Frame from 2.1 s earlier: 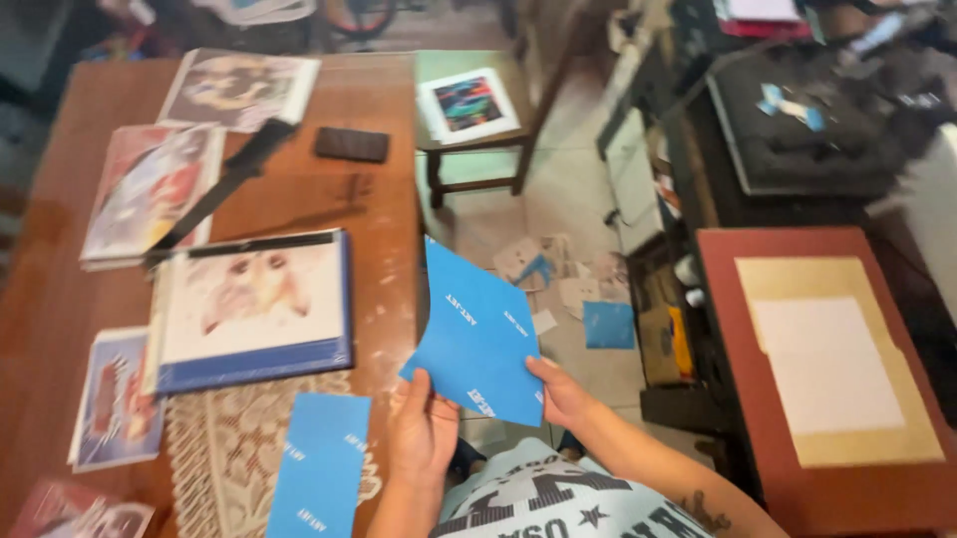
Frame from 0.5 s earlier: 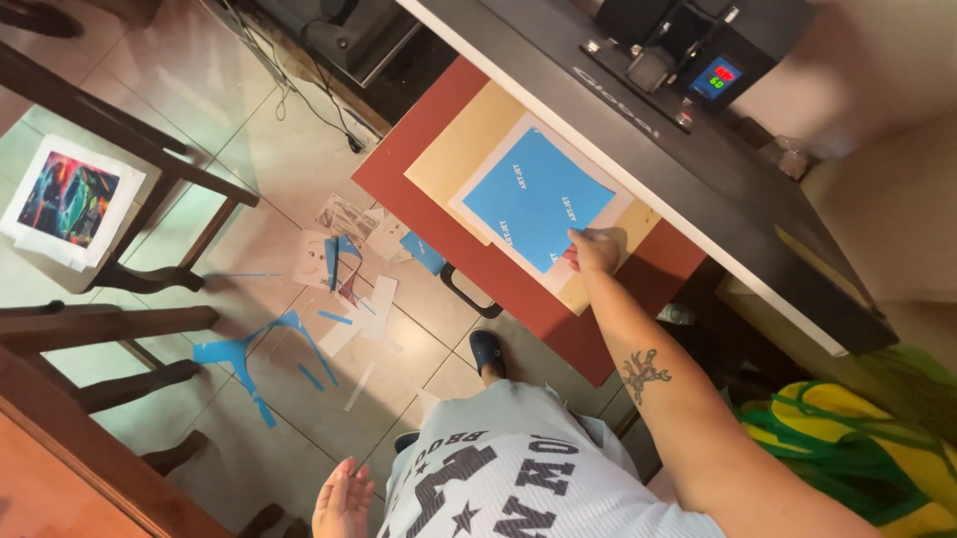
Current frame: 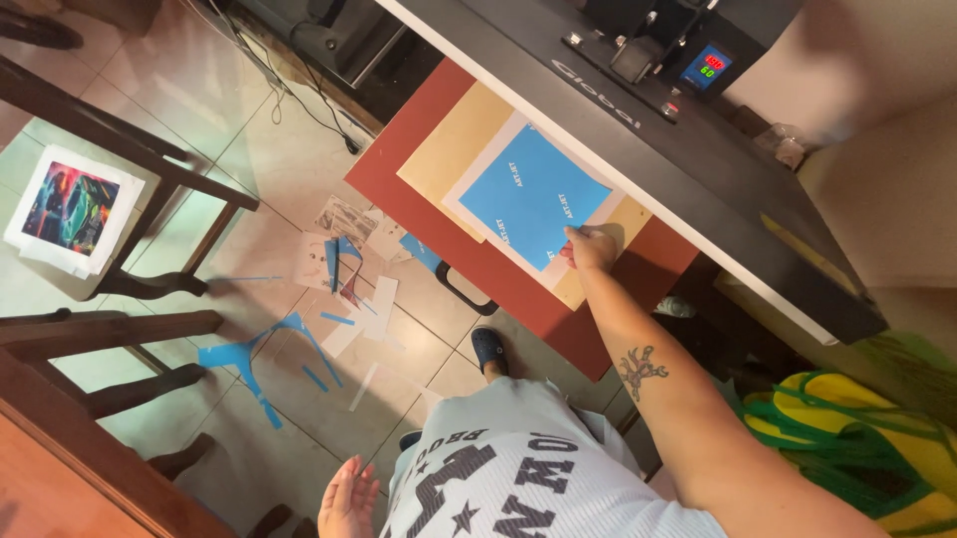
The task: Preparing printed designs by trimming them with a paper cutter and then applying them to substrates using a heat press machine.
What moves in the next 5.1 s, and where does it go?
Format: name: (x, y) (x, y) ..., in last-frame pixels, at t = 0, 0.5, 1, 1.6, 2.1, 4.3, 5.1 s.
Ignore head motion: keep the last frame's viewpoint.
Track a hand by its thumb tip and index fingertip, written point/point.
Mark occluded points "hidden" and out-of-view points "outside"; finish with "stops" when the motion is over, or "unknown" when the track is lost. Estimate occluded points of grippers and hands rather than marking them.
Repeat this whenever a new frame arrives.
black heat press lid with handle: (628, 120) (628, 120) (628, 120) (628, 120) (628, 120) (567, 126) (547, 164)
left hand: (345, 465)/(354, 462) (346, 465)/(355, 462) (346, 464)/(354, 459) (351, 461)/(358, 456) (355, 460)/(362, 456) outside (469, 296)/(480, 250)
right hand: (568, 227)/(568, 231) (569, 227)/(570, 230) (573, 227)/(571, 236) (586, 240)/(582, 253) (579, 236)/(578, 247) outside (479, 247)/(478, 261)

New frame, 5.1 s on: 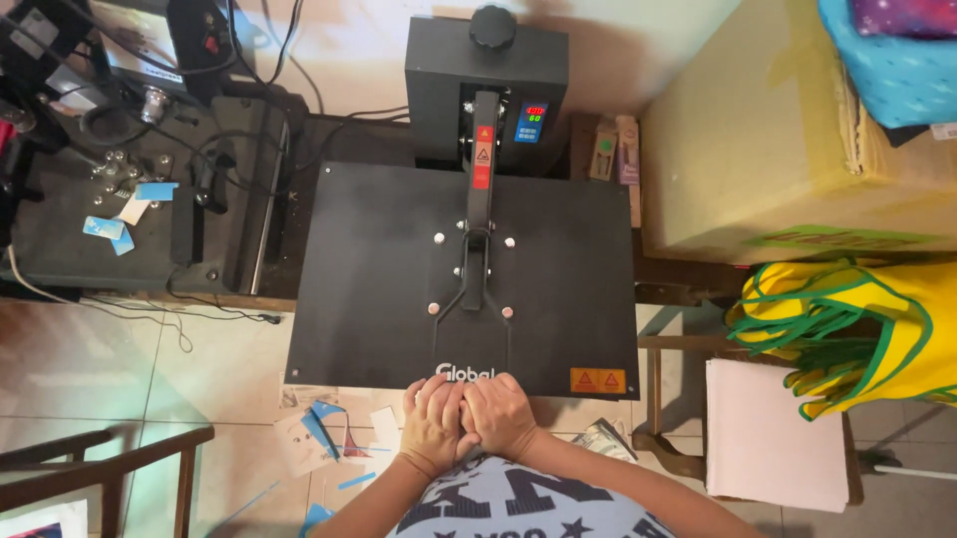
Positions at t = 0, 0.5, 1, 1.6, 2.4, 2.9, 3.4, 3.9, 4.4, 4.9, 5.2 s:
black heat press lid with handle: (468, 281) (467, 282) (469, 288) (464, 332) hidden hidden hidden hidden hidden hidden hidden
left hand: (481, 437)/(462, 387) (480, 428)/(463, 377) (479, 428)/(462, 379) (493, 531)/(474, 535) outside outside outside outside outside outside outside
right hand: (464, 396)/(469, 403) (464, 391)/(467, 392) (465, 395)/(466, 391) (480, 436)/(481, 405) outside outside outside outside outside outside outside

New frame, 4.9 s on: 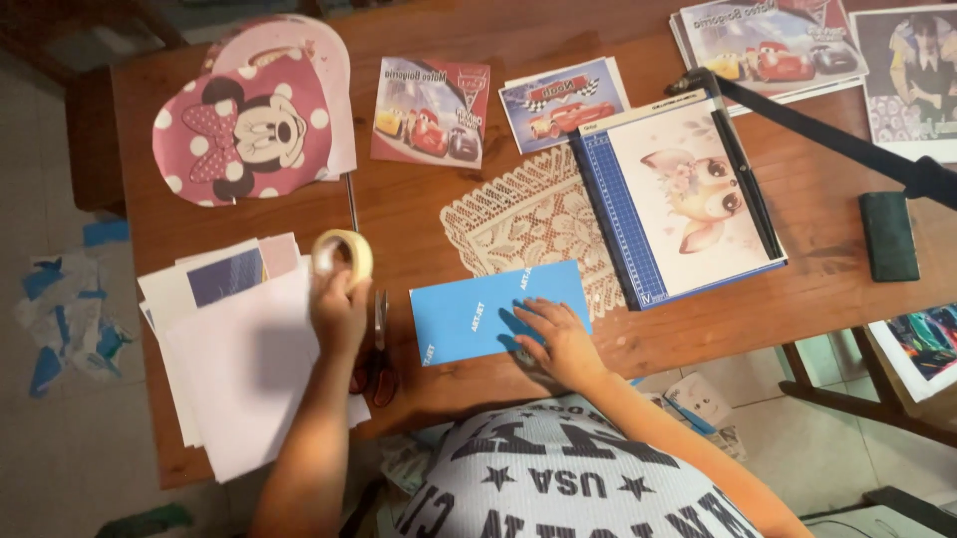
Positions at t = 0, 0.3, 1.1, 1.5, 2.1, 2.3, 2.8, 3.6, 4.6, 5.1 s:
masking tape roll: (342, 262) (455, 292) (401, 340) (391, 305) (399, 310) (394, 301) (305, 260) (312, 270) stops
strip of masking tape: hidden hidden (513, 299) (493, 272) (495, 280) (498, 275) (701, 251) (596, 334) (533, 323) (487, 270)
left hand: (369, 277)/(349, 272) (477, 343)/(463, 326) (427, 335)/(406, 356) (415, 293)/(398, 315) (418, 302)/(402, 329) (406, 291)/(396, 317) (326, 259)/(315, 269) (518, 347)/(519, 347) (444, 331)/(445, 329) (412, 283)/(411, 280)
right hand: (515, 340)/(512, 310) (509, 316)/(511, 269) (606, 262)/(611, 265) (572, 252)/(573, 248) (576, 252)/(576, 251) (581, 257)/(583, 258) (732, 258)/(743, 258) (682, 331)/(691, 327) (616, 307)/(625, 309) (561, 254)/(568, 255)

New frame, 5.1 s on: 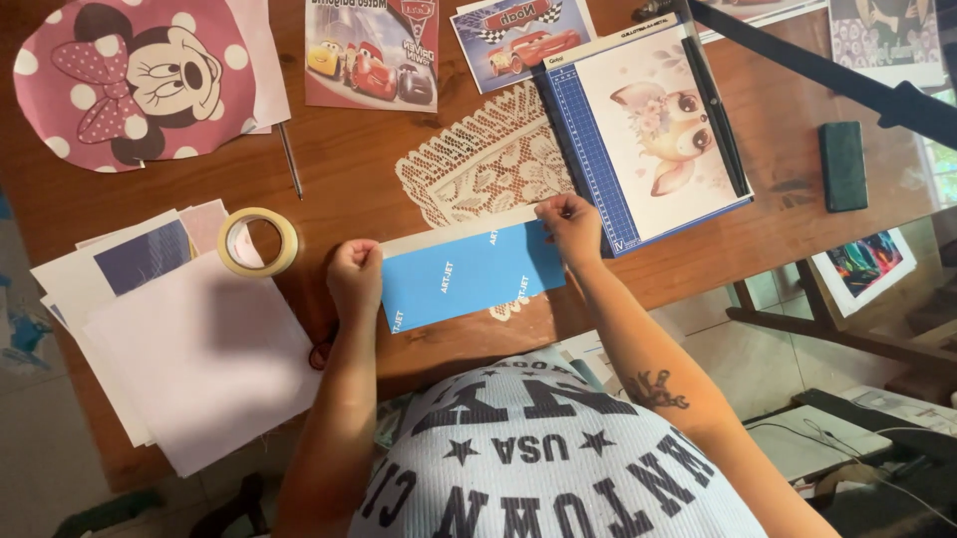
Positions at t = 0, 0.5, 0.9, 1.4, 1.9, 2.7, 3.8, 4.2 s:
left hand: (376, 251)/(374, 247) (382, 253)/(367, 246) (384, 252)/(369, 249) (384, 252)/(369, 250) (385, 252)/(369, 249) (387, 250)/(373, 249) (445, 305)/(410, 269) (484, 329)/(453, 283)
right hand: (535, 208)/(543, 208) (534, 210)/(536, 212) (533, 212)/(536, 214) (532, 212)/(535, 215) (531, 213)/(536, 213) (527, 215)/(535, 214) (540, 287)/(569, 250) (552, 261)/(558, 275)

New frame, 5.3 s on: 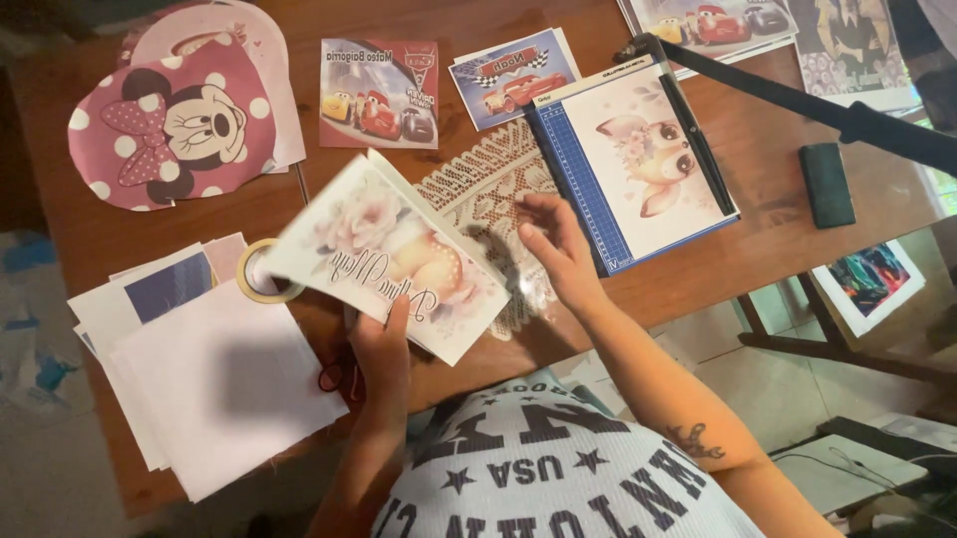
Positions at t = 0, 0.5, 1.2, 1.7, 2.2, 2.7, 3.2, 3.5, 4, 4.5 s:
narrow blue-backed floral name print: (392, 259) (439, 275) (434, 277) (433, 278) (441, 280) (428, 277) (433, 278) (435, 277) (441, 278) (443, 301)
strip of masking tape: (441, 224) (472, 247) (470, 256) (470, 256) (477, 255) (453, 233) (468, 263) (472, 264) (477, 262) (468, 267)
deer face print sheet: (646, 157) (646, 157) (646, 157) (646, 157) (591, 225) (591, 263) (635, 263) (636, 268) (624, 279) (619, 270)
left hand: (405, 288)/(389, 287) (428, 309)/(411, 288) (464, 336)/(446, 296) (469, 335)/(449, 298) (446, 295)/(464, 285) (525, 306)/(512, 295) (485, 331)/(457, 300) (480, 335)/(455, 299) (488, 334)/(466, 299) (511, 333)/(477, 304)
right hand: (519, 228)/(526, 197) (509, 316)/(521, 299) (564, 274)/(572, 269) (598, 249)/(639, 219) (647, 313)/(631, 298) (707, 287)/(720, 280) (684, 302)/(700, 281) (690, 298)/(697, 280) (684, 302)/(685, 286) (683, 289)/(682, 273)

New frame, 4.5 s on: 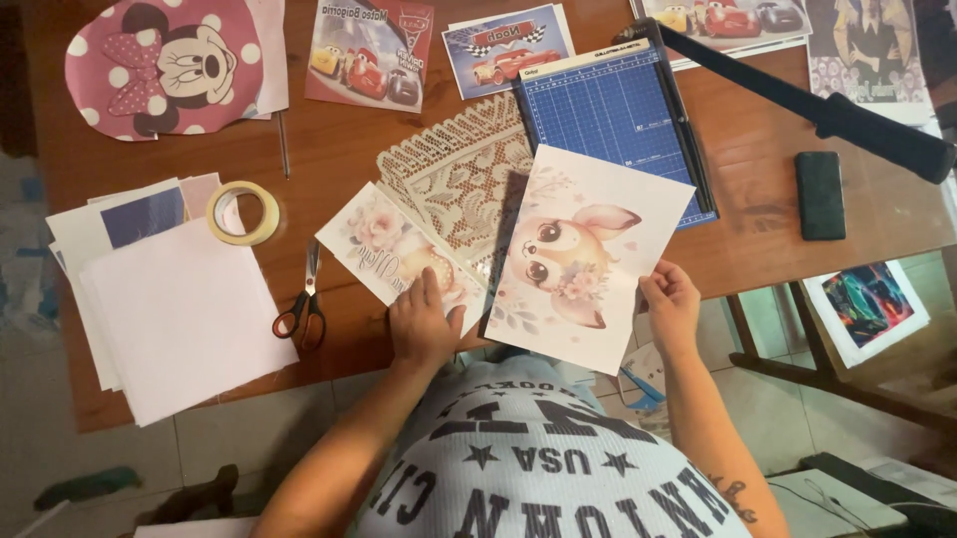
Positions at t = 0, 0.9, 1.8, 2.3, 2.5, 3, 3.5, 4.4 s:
narrow blue-backed floral name print: (401, 263) (430, 274) (453, 298) stops
deer face print sheet: (586, 257) (627, 255) (502, 247) (487, 177) (483, 158) (477, 159) (541, 194) (638, 170)
left hand: (465, 305)/(432, 269) (481, 317)/(460, 278) (431, 297)/(424, 322) (393, 243)/(384, 262) (384, 227)/(375, 249) (399, 220)/(396, 239) (465, 216)/(481, 231) (612, 232)/(605, 242)
right hand: (642, 280)/(643, 264) (692, 273)/(695, 258) (642, 257)/(651, 227) (611, 237)/(620, 235) (609, 224)/(615, 224) (617, 210)/(622, 203) (571, 233)/(571, 231) (717, 223)/(725, 232)

